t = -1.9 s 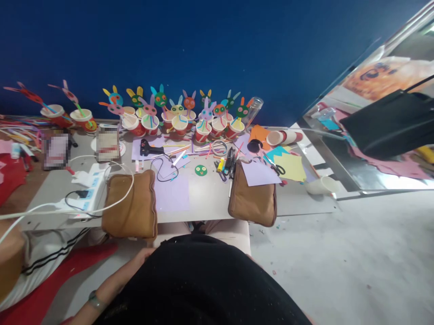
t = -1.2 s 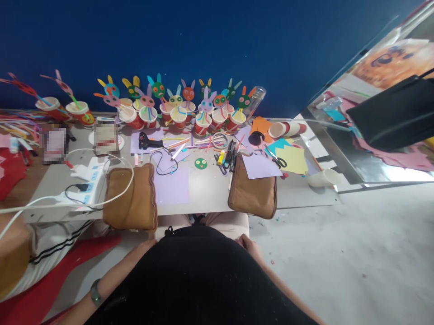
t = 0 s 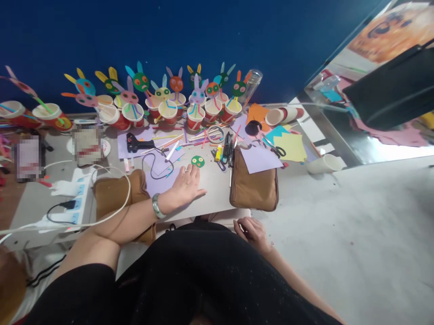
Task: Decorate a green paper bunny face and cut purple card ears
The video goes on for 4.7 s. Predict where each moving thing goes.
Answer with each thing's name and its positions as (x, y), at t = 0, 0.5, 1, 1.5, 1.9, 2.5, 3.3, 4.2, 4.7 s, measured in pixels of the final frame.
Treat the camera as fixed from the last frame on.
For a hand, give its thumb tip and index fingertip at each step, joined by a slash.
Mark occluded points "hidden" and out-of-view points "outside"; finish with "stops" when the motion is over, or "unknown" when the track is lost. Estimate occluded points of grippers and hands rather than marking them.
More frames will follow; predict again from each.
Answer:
black marker pen: (227, 145) (227, 145) (227, 145) (227, 145) (227, 145) (227, 145) (227, 145) (226, 142) (219, 158)
right hand: (236, 221)/(239, 229) (211, 180)/(213, 183) (207, 171)/(204, 169) (208, 174)/(207, 176) (194, 159)/(195, 160) (210, 139)/(209, 138) (233, 180)/(232, 176) (225, 145)/(227, 137) (220, 152)/(214, 150)

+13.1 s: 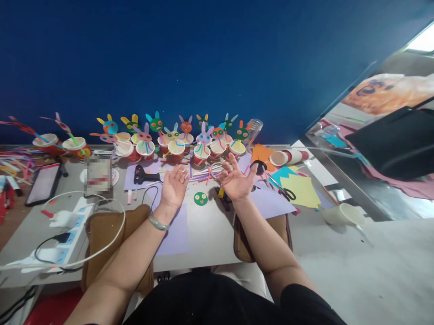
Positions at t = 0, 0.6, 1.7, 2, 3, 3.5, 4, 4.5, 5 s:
left hand: (168, 170)/(179, 164) (167, 169)/(177, 165) (194, 180)/(190, 193) (195, 180)/(192, 192) (200, 200)/(197, 191) (201, 206)/(197, 192) stops
right hand: (254, 159)/(232, 152) (242, 159)/(223, 161) (195, 194)/(201, 197) (190, 198)/(197, 201) unknown

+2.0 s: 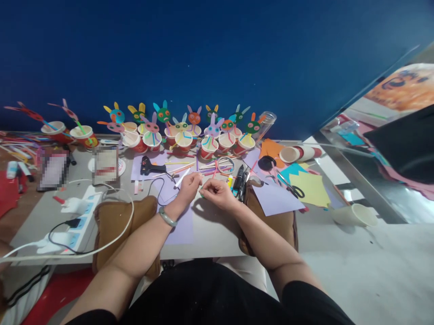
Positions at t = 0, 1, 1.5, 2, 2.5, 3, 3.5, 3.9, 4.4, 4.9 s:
small purple card piece: hidden hidden hidden hidden hidden hidden hidden hidden (201, 157) (199, 172)
left hand: (203, 173)/(199, 185) (206, 193)/(203, 184) (207, 199)/(203, 186) (207, 198)/(205, 186) (206, 197)/(204, 187) (206, 198)/(204, 189) (203, 190)/(200, 182) (198, 188)/(197, 180) (198, 184)/(198, 180) (200, 170)/(195, 176)

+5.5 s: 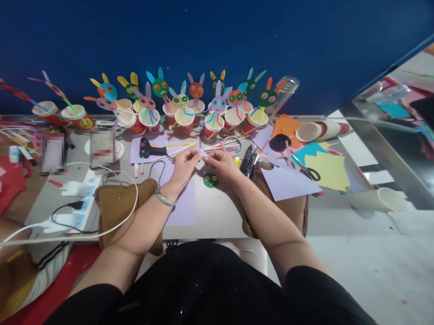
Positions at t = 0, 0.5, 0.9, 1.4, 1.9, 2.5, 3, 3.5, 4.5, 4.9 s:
small purple card piece: (203, 154) (203, 156) (204, 156) (203, 156) (204, 154) (196, 153) (214, 163) (211, 161) (203, 154) (201, 153)
black-handled scissors: (309, 172) (309, 172) (309, 172) (309, 172) (309, 172) (309, 172) (309, 172) (309, 172) (310, 174) (364, 160)
left hand: (206, 152)/(200, 159) (207, 152)/(201, 161) (207, 153)/(201, 160) (204, 155)/(198, 159) (206, 153)/(200, 156) (202, 155)/(196, 150) (215, 161)/(208, 159) (215, 159)/(208, 164) (209, 156)/(205, 160) (207, 152)/(200, 158)
right hand: (201, 157)/(208, 162) (201, 158)/(204, 165) (202, 157)/(207, 163) (201, 162)/(204, 160) (204, 155)/(207, 160) (256, 150)/(261, 155) (214, 161)/(217, 171) (207, 159)/(214, 167) (301, 169)/(315, 173) (353, 156)/(372, 158)

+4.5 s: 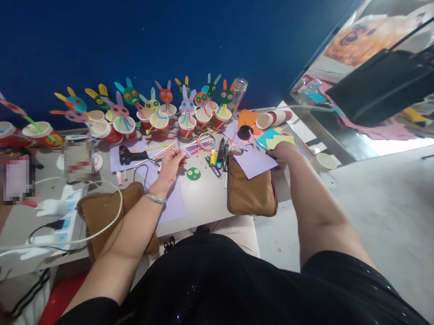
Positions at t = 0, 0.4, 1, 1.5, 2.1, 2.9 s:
small purple card piece: (182, 150) (180, 150) (171, 145) (174, 146) (177, 146) (183, 149)
black-handled scissors: (273, 154) (300, 135) (195, 160) (196, 164) (197, 165) (199, 163)
left hand: (188, 151)/(185, 155) (185, 148)/(180, 154) (170, 137)/(168, 146) (172, 137)/(171, 149) (174, 139)/(173, 150) (187, 146)/(180, 155)
right hand: (266, 152)/(276, 153) (294, 133)/(306, 132) (206, 171)/(199, 173) (208, 172)/(201, 180) (208, 172)/(201, 180) (211, 165)/(201, 178)

